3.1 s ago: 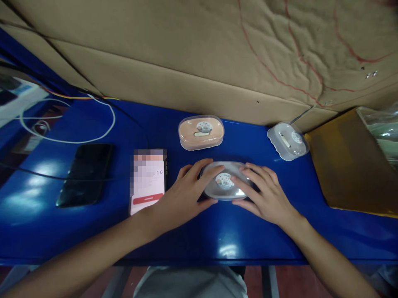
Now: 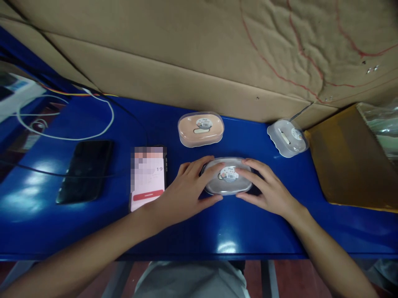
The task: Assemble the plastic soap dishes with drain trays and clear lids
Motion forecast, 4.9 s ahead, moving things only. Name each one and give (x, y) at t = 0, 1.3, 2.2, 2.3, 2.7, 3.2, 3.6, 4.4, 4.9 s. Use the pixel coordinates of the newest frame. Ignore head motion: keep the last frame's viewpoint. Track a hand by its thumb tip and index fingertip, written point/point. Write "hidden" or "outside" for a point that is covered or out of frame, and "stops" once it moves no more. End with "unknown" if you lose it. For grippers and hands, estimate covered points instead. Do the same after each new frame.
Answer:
clear soap dish lid with sticker: (228, 175) (250, 129) stops
gray slotted drain tray: (228, 180) (249, 134) stops
clear soap dish lid with sticker: (289, 137) (294, 161) (245, 172) (244, 170) (243, 166) (245, 159) stops
gray slotted drain tray: (287, 139) (293, 164) (231, 203) (231, 203) (232, 208) (229, 183) (231, 195) (227, 184) (228, 185)
cream soap dish base: (285, 139) (290, 164) (228, 199) (229, 201) (232, 206) (227, 218) (213, 227) (203, 240) (204, 228)
left hand: (218, 194)/(224, 165) (219, 195)/(230, 182) (225, 224)/(239, 196) (223, 225)/(237, 196) (221, 232)/(232, 207) (221, 205)/(224, 183) (219, 212)/(228, 190) (213, 202)/(227, 178) (211, 199)/(224, 174)
right hand: (239, 193)/(236, 171) (289, 168)/(296, 156) (246, 190)/(243, 166) (246, 187)/(243, 163) (245, 182)/(242, 161) (246, 238)/(241, 210) (221, 245)/(215, 236) (215, 261)/(200, 252) (219, 240)/(203, 236)

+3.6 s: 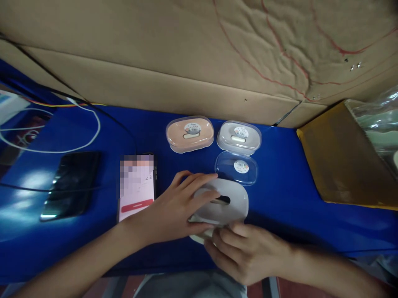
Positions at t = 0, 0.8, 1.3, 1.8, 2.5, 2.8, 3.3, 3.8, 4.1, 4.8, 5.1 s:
clear soap dish lid with sticker: (236, 168) (236, 168) (236, 168) (236, 168) (236, 168) (236, 168) (236, 168) (236, 168) (236, 168) (228, 167) (212, 185)
gray slotted drain tray: (221, 201) (217, 190) (217, 190) (218, 194) (207, 222) (213, 203) (213, 200) (211, 200) (212, 198) (211, 188) (211, 189)
cream soap dish base: (205, 235) (196, 250) (197, 237) (200, 237) hidden hidden hidden hidden (212, 196) (210, 188) (209, 187)
left hand: (212, 219)/(219, 196) (205, 209)/(219, 183) (204, 205)/(215, 179) (211, 212)/(212, 181) (199, 237)/(207, 211) (207, 222)/(217, 194) (199, 219)/(215, 189) (192, 220)/(214, 190) (195, 215)/(210, 191) (196, 207)/(203, 178) (197, 207)/(199, 171)
right hand: (215, 254)/(208, 244) (209, 271)/(192, 263) (213, 248)/(195, 245) (217, 255)/(208, 222) (218, 244)/(208, 215) (220, 225)/(212, 205) (220, 218)/(210, 208) (220, 214)/(207, 209) (218, 221)/(208, 202) (238, 189)/(235, 164) (227, 207)/(219, 185)

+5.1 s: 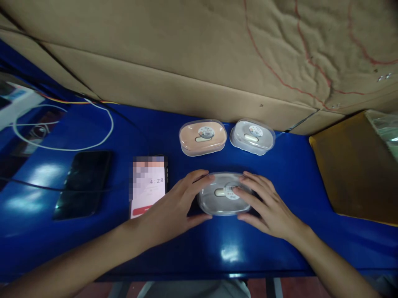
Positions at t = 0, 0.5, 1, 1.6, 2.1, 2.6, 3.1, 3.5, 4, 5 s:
clear soap dish lid with sticker: (225, 192) (225, 193) (275, 177) (297, 159) stops
gray slotted drain tray: (224, 195) (224, 197) (275, 181) (293, 162) stops
cream soap dish base: (221, 193) (221, 193) (273, 180) (291, 162) stops
clear soap dish lid with sticker: (203, 136) (203, 136) (206, 133) (225, 185) (221, 170) (225, 192) stops
peach slotted drain tray: (203, 139) (203, 139) (203, 139) (220, 203) (217, 201) (213, 204) (216, 214) (218, 195) (215, 184) (214, 185)
cream soap dish base: (203, 139) (203, 139) (210, 164) (221, 206) (219, 207) (220, 228) (221, 256) (216, 255) (215, 254) (221, 293)
left hand: (208, 213)/(214, 177) (209, 214)/(218, 182) (204, 160)/(209, 137) (215, 199)/(221, 180) (214, 175)/(217, 164) (219, 238)/(225, 205) (217, 245)/(224, 217) (216, 219)/(224, 195) (212, 209)/(219, 183) (201, 204)/(206, 176)
right hand: (239, 215)/(232, 192) (237, 215)/(231, 193) (289, 195)/(284, 177) (269, 205)/(267, 186) (229, 219)/(219, 206) (230, 222)/(220, 213) (232, 244)/(223, 222) (228, 247)/(223, 229) (225, 265)/(221, 242) (233, 202)/(232, 174)

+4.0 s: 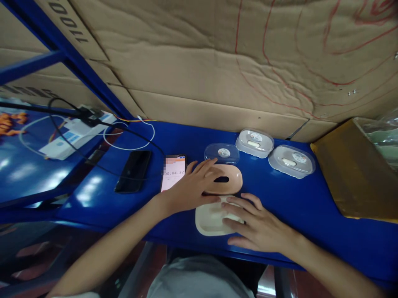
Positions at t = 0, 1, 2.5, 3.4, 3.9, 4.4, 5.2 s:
clear soap dish lid with sticker: (292, 159) (292, 159) (224, 155) (221, 202) (222, 203) (222, 201) (210, 139)
clear soap dish lid with sticker: (222, 154) (222, 154) (223, 156) (218, 206) (220, 206) (221, 202) (210, 139)
peach slotted drain tray: (222, 179) (221, 179) (221, 205) (221, 206) (222, 205) (222, 203) (210, 143)
cream soap dish base: (218, 217) (218, 219) (218, 219) (215, 212) (217, 209) (217, 205) (210, 143)
left hand: (219, 197)/(225, 177) (210, 192)/(214, 168) (215, 167)/(218, 144) (208, 218)/(211, 194) (208, 220)/(211, 198) (210, 216)/(214, 196) (202, 148)/(204, 136)
right hand: (227, 241)/(225, 224) (236, 193)/(234, 167) (234, 166)/(233, 148) (240, 220)/(236, 195) (241, 221)/(235, 202) (241, 217)/(235, 198) (252, 150)/(254, 133)

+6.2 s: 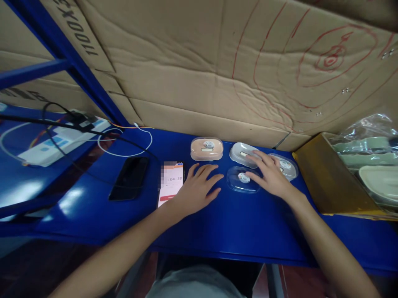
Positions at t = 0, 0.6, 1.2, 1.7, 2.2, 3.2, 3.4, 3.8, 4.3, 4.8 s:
clear soap dish lid with sticker: (243, 180) (243, 180) (243, 180) (243, 180) (243, 180) (239, 182) (239, 181) (250, 181) (277, 164) (252, 155)
gray slotted drain tray: (244, 155) (244, 155) (249, 167) (242, 156) (245, 161) (233, 214) (232, 215) (234, 210) (240, 201) (240, 201)
cream soap dish base: hidden hidden (248, 170) (240, 161) (241, 158) (241, 158) (241, 158) (241, 158) (243, 160) (239, 176)
left hand: (218, 187)/(224, 177) (220, 193)/(225, 186) (227, 209)/(236, 194) (224, 203)/(232, 194) (227, 203)/(232, 186) (218, 231)/(235, 202) (218, 231)/(234, 203) (220, 225)/(234, 200) (248, 183)/(244, 171) (242, 205)/(244, 186)
right hand: (247, 173)/(245, 157) (243, 163)/(242, 155) (249, 181)/(248, 166) (241, 163)/(240, 157) (247, 175)/(246, 161) (244, 193)/(238, 178) (241, 193)/(236, 177) (251, 194)/(248, 175) (270, 176)/(274, 161) (248, 162)/(248, 152)

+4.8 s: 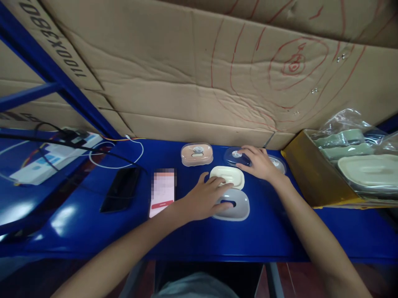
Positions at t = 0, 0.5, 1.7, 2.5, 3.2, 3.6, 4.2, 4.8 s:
clear soap dish lid with sticker: (238, 156) (231, 155) (231, 154) (231, 154) (231, 154) (231, 154) (231, 154) (228, 174)
gray slotted drain tray: (231, 204) (231, 204) (229, 202) (228, 174) (229, 170) (226, 177) (219, 186) (219, 185)
cream soap dish base: (228, 177) (226, 175) (226, 175) (226, 175) (226, 175) (224, 176) (218, 184) (217, 183)
left hand: (232, 205)/(234, 187) (219, 207)/(223, 187) (214, 218)/(223, 191) (216, 184)/(223, 168) (217, 182)/(223, 168) (210, 187)/(218, 184) (216, 204)/(217, 183) (207, 203)/(213, 171)
right hand: (238, 164)/(237, 154) (235, 164)/(231, 156) (244, 222)/(231, 192) (239, 188)/(236, 169) (241, 182)/(236, 169) (238, 191)/(229, 183) (236, 164)/(234, 152) (236, 188)/(233, 173)

